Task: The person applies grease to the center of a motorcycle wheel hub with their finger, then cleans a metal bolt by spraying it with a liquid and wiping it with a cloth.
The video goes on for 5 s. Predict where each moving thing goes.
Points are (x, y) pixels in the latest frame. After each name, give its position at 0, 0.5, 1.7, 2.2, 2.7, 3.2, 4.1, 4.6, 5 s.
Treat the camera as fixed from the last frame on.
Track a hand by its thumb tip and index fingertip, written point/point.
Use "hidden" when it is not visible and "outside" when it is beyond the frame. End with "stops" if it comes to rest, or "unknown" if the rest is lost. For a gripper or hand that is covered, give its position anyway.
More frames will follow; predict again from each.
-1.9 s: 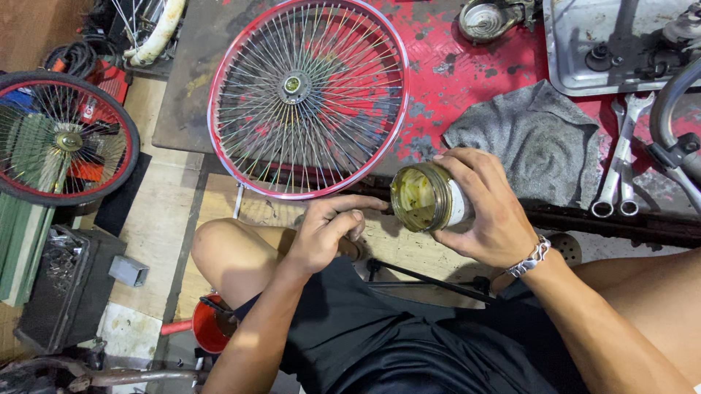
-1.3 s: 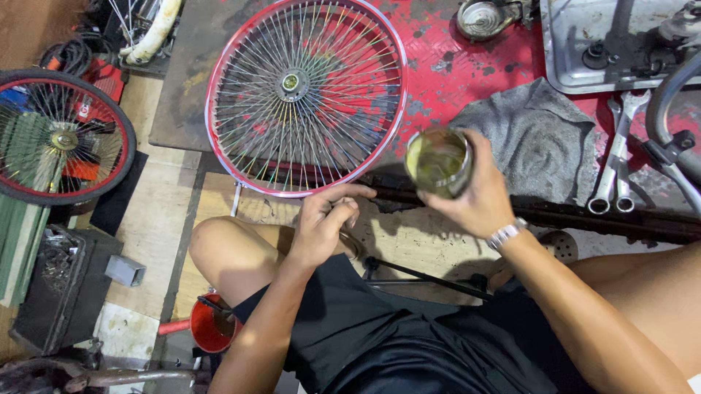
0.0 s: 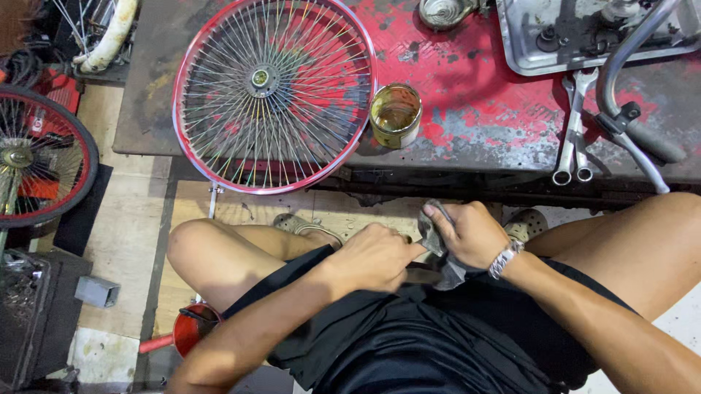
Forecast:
dirty grey cloth: (440, 246) (435, 236) (443, 210) (414, 214) (419, 213) (413, 288) (384, 252) (432, 237) (467, 212)
left hand: (405, 269)/(416, 253) (419, 281)/(426, 235) (351, 202)/(389, 169) (340, 197)/(377, 179) (340, 206)/(393, 185) (373, 270)/(420, 210) (412, 188)/(403, 163) (452, 240)/(449, 203) (476, 267)/(459, 198)
right hand: (428, 212)/(439, 225) (431, 185)/(421, 200) (465, 197)/(450, 185) (466, 185)/(442, 178) (388, 255)/(397, 221) (397, 265)/(393, 253) (418, 209)/(398, 207) (466, 193)/(440, 211) (475, 158)/(475, 163)

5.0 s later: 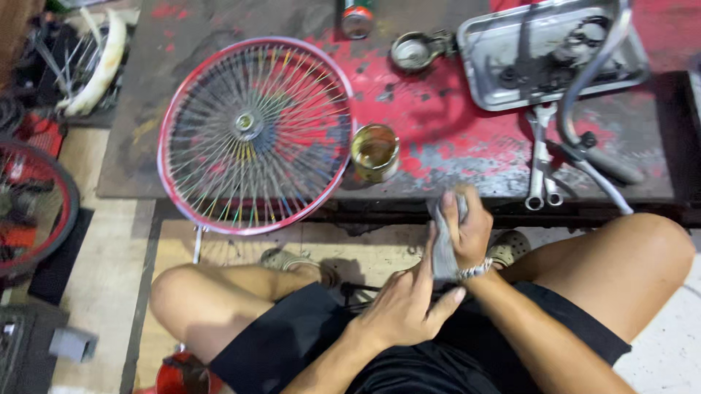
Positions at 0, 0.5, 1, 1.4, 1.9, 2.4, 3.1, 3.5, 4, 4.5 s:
open jar of grease: (375, 153) (375, 153) (375, 153) (375, 153) (375, 153) (375, 153) (375, 153) (375, 153) (390, 148) (388, 67)
dirty grey cloth: (445, 243) (455, 151) (462, 147) (464, 133) (493, 152) stops
green and orange spray can: (357, 16) (357, 16) (357, 16) outside (397, 48) (635, 160) (612, 162) (565, 185) (569, 182) (577, 180)
long dark metal axle bolt: hidden hidden hidden hidden hidden hidden hidden (452, 159) (455, 141) (455, 141)
left hand: (457, 297)/(436, 230) (468, 196)/(460, 178) (453, 177)/(444, 142) (380, 31)/outside (403, 98)/(384, 88) (531, 105)/(519, 101) (444, 151)/(430, 152) (419, 205)/(422, 206) (396, 171)/(375, 177) (466, 169)/(465, 154)
right hand: (449, 191)/(450, 195) (458, 168)/(477, 129) (470, 179)/(482, 143) (456, 148)/(461, 126) (491, 125)/(507, 93) (683, 119)/outside (640, 127)/outside (576, 151)/(629, 98) (577, 151)/(630, 93) (597, 144)/(633, 90)

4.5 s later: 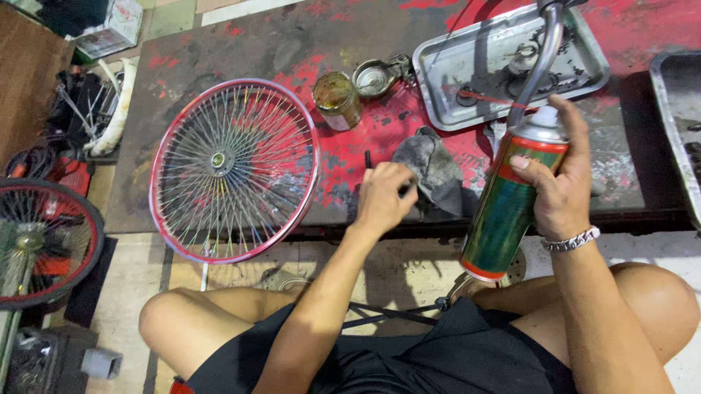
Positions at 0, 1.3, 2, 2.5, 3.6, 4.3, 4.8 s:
dirty grey cloth: (429, 172) (396, 168) (386, 170) (387, 171) (385, 163) stops
green and orange spray can: (513, 197) (487, 196) (450, 205) (448, 206) (451, 198) (447, 243) (421, 260)
long dark metal axle bolt: (368, 166) hidden hidden hidden (295, 225) (362, 175) (363, 178)
left hand: (414, 188)/(412, 174) (422, 213)/(415, 199) (364, 220)/(359, 216) (384, 215)/(364, 210) (265, 245)/(274, 246) (345, 190)/(343, 194) (342, 187)/(338, 181)
right hand: (516, 164)/(550, 107) (505, 148)/(470, 121) (447, 155)/(422, 163) (445, 157)/(428, 160) (442, 149)/(455, 129) (418, 214)/(442, 168) (387, 235)/(405, 189)

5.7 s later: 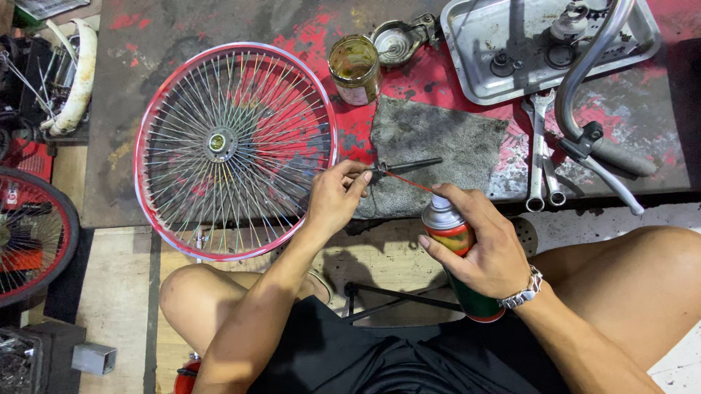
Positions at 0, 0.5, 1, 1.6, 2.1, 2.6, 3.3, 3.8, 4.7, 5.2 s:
green and orange spray can: (463, 260) (465, 259) (469, 256) (482, 252) (493, 246) (472, 257) (476, 253) (467, 86) (437, 70) (437, 70)
long dark metal axle bolt: (403, 165) (403, 165) (402, 164) (400, 165) (399, 165) (403, 166) (405, 169) (403, 172) (414, 176) (416, 178)
left hand: (370, 174)/(366, 170) (371, 171)/(366, 175) (370, 169)/(364, 179) (368, 167)/(363, 178) (368, 167)/(363, 180) (370, 174)/(364, 172) (371, 182)/(366, 170) (372, 187)/(369, 175) (387, 201)/(382, 199) (388, 204)/(382, 199)
right hand: (425, 242)/(439, 188) (427, 241)/(441, 187) (430, 236)/(447, 184) (444, 226)/(465, 177) (458, 215)/(482, 167) (438, 238)/(455, 187) (441, 235)/(455, 184) (448, 80)/(504, 13) (397, 204)/(393, 211) (404, 205)/(399, 208)

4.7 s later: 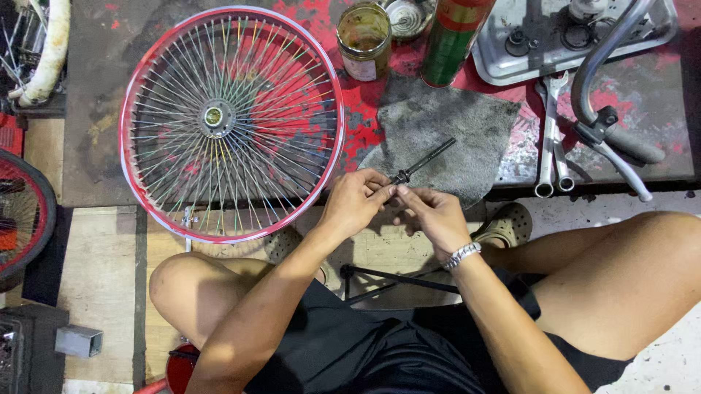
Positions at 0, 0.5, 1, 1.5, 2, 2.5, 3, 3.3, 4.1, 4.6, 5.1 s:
dirty grey cloth: (444, 137) (444, 137) (444, 137) (444, 137) (444, 137) (444, 137) (444, 137) (444, 137) (459, 140) (459, 142) (457, 147)
long dark metal axle bolt: (422, 162) (423, 163) (423, 164) (420, 161) (422, 155) (419, 151) (421, 150) (436, 161) (444, 159) (435, 154) (425, 148)
left hand: (393, 188)/(387, 186) (394, 191)/(386, 185) (395, 193)/(387, 187) (390, 184)/(385, 183) (390, 176)/(391, 189) (387, 173)/(391, 189) (389, 172)/(397, 190) (417, 201)/(409, 202) (390, 180)/(399, 176) (422, 198)/(422, 191) (415, 196)/(422, 206)
right hand: (404, 191)/(398, 198) (410, 192)/(404, 194) (407, 192)/(402, 194) (411, 197)/(405, 199) (420, 201)/(415, 203) (433, 206)/(428, 206) (403, 235)/(408, 234) (426, 196)/(407, 202) (426, 201)/(417, 209) (426, 210)/(430, 206) (424, 211)/(416, 219)

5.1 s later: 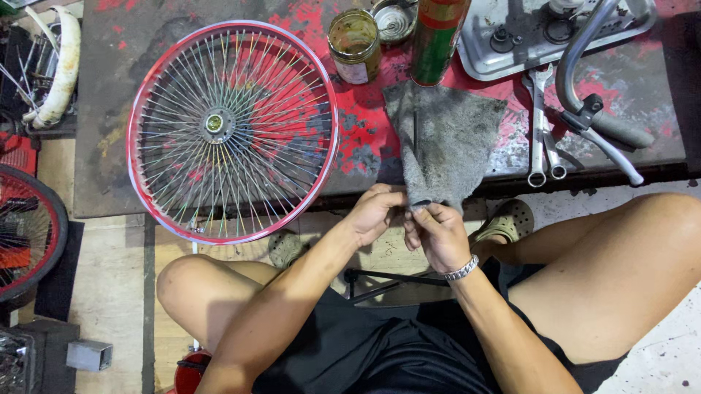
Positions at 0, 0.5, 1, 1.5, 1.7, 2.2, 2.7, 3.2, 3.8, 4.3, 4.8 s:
dirty grey cloth: (440, 142) (440, 142) (436, 139) (437, 144) (436, 144) (434, 144) (423, 141) (408, 130) (404, 141) (407, 141) (415, 143)
long dark metal axle bolt: (416, 148) (420, 147) (413, 201) (396, 181) (396, 186) (396, 178) (406, 181) (427, 166) (433, 159) (416, 162) (397, 172)
left hand: (409, 195)/(416, 204) (401, 193)/(408, 193) (403, 192)/(406, 181) (420, 201)/(417, 180) (423, 205)/(420, 190) (412, 183)/(412, 186) (387, 161)/(386, 162) (366, 154)/(369, 148) (355, 169)/(361, 164) (364, 160)/(377, 151) (400, 189)/(401, 176)
right hand: (418, 209)/(411, 217) (420, 203)/(409, 216) (415, 210)/(419, 206) (449, 193)/(440, 219) (449, 191)/(449, 222) (430, 200)/(435, 196) (443, 189)/(442, 220) (461, 191)/(450, 204) (464, 188)/(450, 201) (447, 191)/(435, 204) (432, 196)/(438, 191)

